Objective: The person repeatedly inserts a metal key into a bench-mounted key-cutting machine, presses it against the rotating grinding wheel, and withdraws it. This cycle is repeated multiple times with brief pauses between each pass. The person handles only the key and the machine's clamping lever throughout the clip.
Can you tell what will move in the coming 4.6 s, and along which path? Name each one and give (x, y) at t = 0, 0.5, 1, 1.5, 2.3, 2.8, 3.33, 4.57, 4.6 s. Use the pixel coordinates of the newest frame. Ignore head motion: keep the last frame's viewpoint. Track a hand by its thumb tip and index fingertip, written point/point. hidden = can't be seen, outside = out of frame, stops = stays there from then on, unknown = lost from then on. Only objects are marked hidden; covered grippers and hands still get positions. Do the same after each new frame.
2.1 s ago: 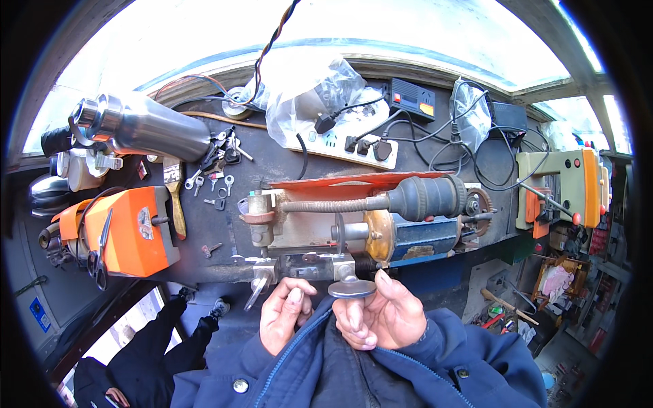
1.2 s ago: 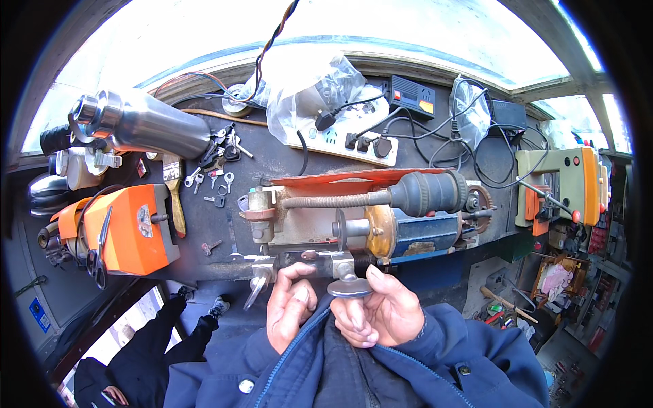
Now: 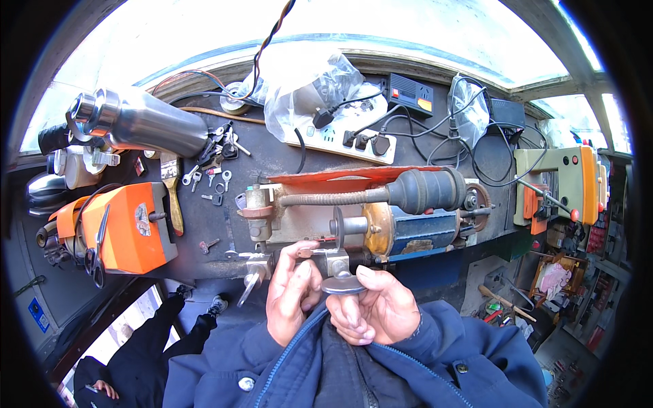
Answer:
metal key: (311, 252) (311, 250) (325, 250) (316, 253) (289, 300) (270, 330) (306, 317) (315, 250) (316, 250)
round metal clamp lever: (344, 285) (340, 280) (319, 287) (334, 278) stops
left hand: (306, 264)/(314, 244) (305, 257)/(318, 240) (316, 251)/(330, 241) (308, 258)/(318, 252) (208, 301)/(199, 270) (273, 330)/(263, 313) (299, 326)/(295, 319) (304, 252)/(321, 243) (303, 251)/(321, 243)
right hand: (366, 264)/(357, 321) (368, 257)/(342, 313) (346, 255)/(364, 314) (364, 292)/(390, 290) (296, 328)/(299, 321) (297, 327)/(292, 322) (326, 322)/(319, 314) (332, 303)/(358, 271) (332, 304)/(359, 266)

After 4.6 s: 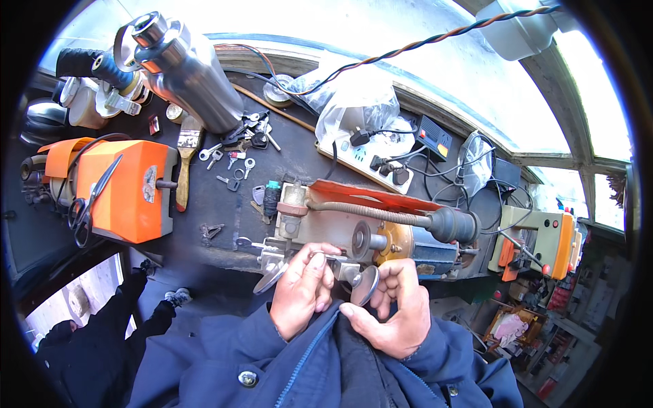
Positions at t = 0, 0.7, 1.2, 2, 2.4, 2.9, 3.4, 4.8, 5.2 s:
metal key: (332, 257) (330, 257) (330, 258) (322, 263) (323, 261) (342, 262) (348, 264) (344, 252) (345, 254)
round metal clamp lever: (364, 286) (360, 286) (354, 287) (346, 314) (348, 308) (367, 308) (375, 307) hidden hidden
key machine sliding carriage: (306, 261) (306, 259) (305, 258) (301, 267) (303, 266) (322, 269) (328, 269) (323, 262) (322, 262)
left hand: (320, 255)/(336, 251) (322, 256)/(336, 254) (324, 258)/(335, 253) (327, 269)/(333, 253) (324, 262)/(334, 251) (320, 244)/(346, 249) (330, 243)/(350, 252) (342, 252)/(346, 251) (341, 251)/(347, 251)
right hand: (346, 309)/(377, 278) (358, 307)/(377, 279) (368, 277)/(332, 305) (350, 303)/(333, 338) (353, 293)/(331, 322) (370, 293)/(341, 314) (377, 293)/(349, 312) (379, 271)/(348, 291) (379, 269)/(346, 288)

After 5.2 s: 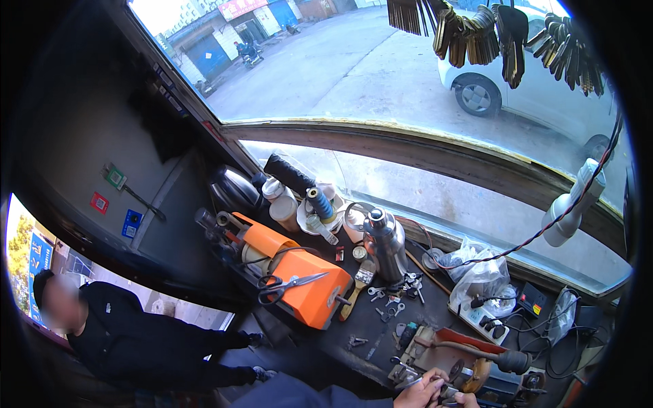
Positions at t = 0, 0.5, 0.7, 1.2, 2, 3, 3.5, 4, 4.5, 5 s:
metal key: (441, 382) (447, 375) (449, 373) (443, 374) (448, 373) (450, 373) (450, 380) (436, 385) stops
round metal clamp lever: hidden (446, 406) (448, 404) (449, 403) (457, 401) (445, 406) (444, 407) outside stops
left hand: (439, 380)/(443, 381) (440, 383)/(444, 381) (441, 382)/(445, 379) (442, 383)/(445, 382) (440, 383)/(443, 380) (441, 382)/(444, 380) (427, 404)/(440, 381) outside/(445, 387) outside/(446, 385) outside/(445, 385)
right hand: (459, 390)/(432, 400) (454, 398)/outside (457, 391)/outside (448, 400)/outside (443, 405)/outside (453, 399)/outside (453, 398)/outside outside outside (449, 407)/outside

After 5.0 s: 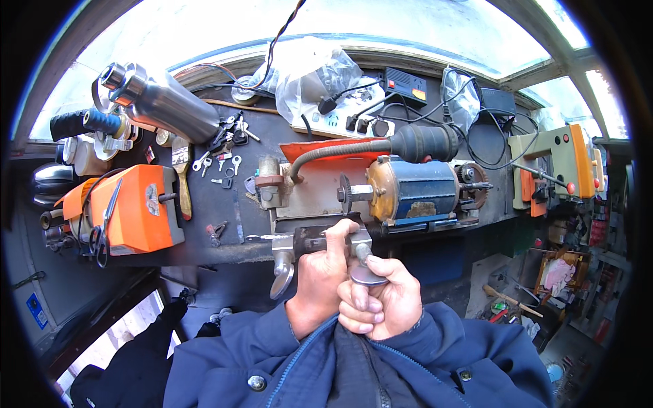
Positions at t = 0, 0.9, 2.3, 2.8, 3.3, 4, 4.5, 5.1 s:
metal key: (324, 234) (328, 216) hidden hidden hidden hidden hidden hidden
round metal clamp lever: (367, 274) (368, 236) (369, 235) (361, 247) stops
small bunch of keys: (216, 232) (216, 232) (216, 232) (216, 232) (220, 228) (231, 240) (238, 239) (209, 240)
left hand: (362, 257)/(349, 222) (293, 261)/(299, 260) (294, 265)/(303, 257) (223, 249)/(218, 242) (223, 232)/(217, 225) (210, 233)/(210, 231) (238, 229)/(227, 226) (206, 228)/(212, 229)
right hand: (376, 252)/(365, 304) (381, 224)/(372, 277) (383, 222)/(371, 267) (362, 278)/(337, 308) (341, 311)/(325, 321) (312, 322)/(297, 327) (308, 329)/(291, 336) (288, 332)/(275, 338)

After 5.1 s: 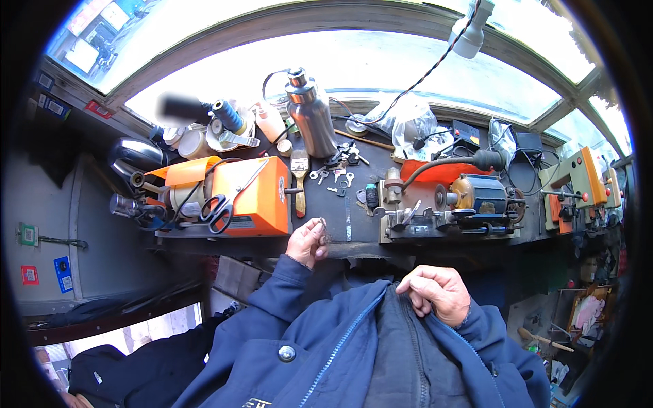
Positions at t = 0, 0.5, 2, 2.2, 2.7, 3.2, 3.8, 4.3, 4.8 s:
small bunch of keys: (323, 233) hidden (325, 219) stops
left hand: (320, 224)/(324, 226) (329, 225)/(327, 227) (402, 271)/(392, 281) (407, 269)/(400, 275) (405, 269)/(404, 271) (409, 263)/(410, 265) (412, 263)/(414, 261) stops
right hand: (416, 278)/(401, 290) (423, 274)/(409, 285) (468, 217)/(459, 243) (461, 215)/(452, 244) (453, 216)/(448, 250) stops

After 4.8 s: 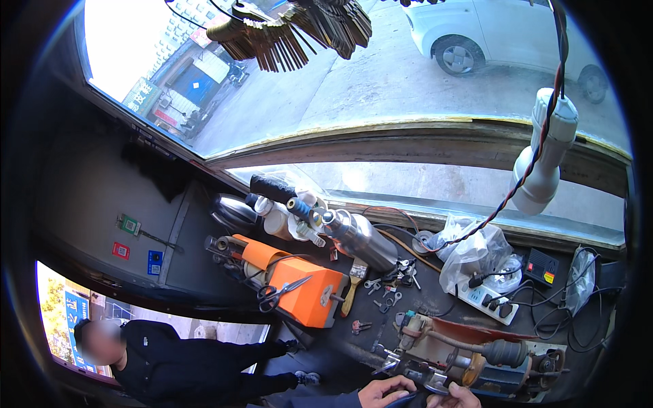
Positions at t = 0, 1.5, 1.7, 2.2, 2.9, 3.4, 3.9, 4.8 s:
metal key: hidden (425, 365) (431, 367) (425, 368) (415, 395) (451, 382) (451, 368) hidden
round metal clamp lever: (437, 388) (421, 375) (412, 373) (432, 384) stops
left hand: (403, 393)/(412, 390) (421, 373)/(435, 356) (427, 367)/(441, 362) (414, 365)/(422, 363) (410, 400)/(415, 404) outside (383, 400)/(393, 401) (386, 391)/(395, 391)
right hand: (454, 380)/(425, 405) (446, 377)/outside (433, 377)/(434, 407) (430, 407)/outside (421, 397)/(422, 391) (453, 391)/(449, 381) (459, 375)/(453, 373) (452, 369)/(448, 380)

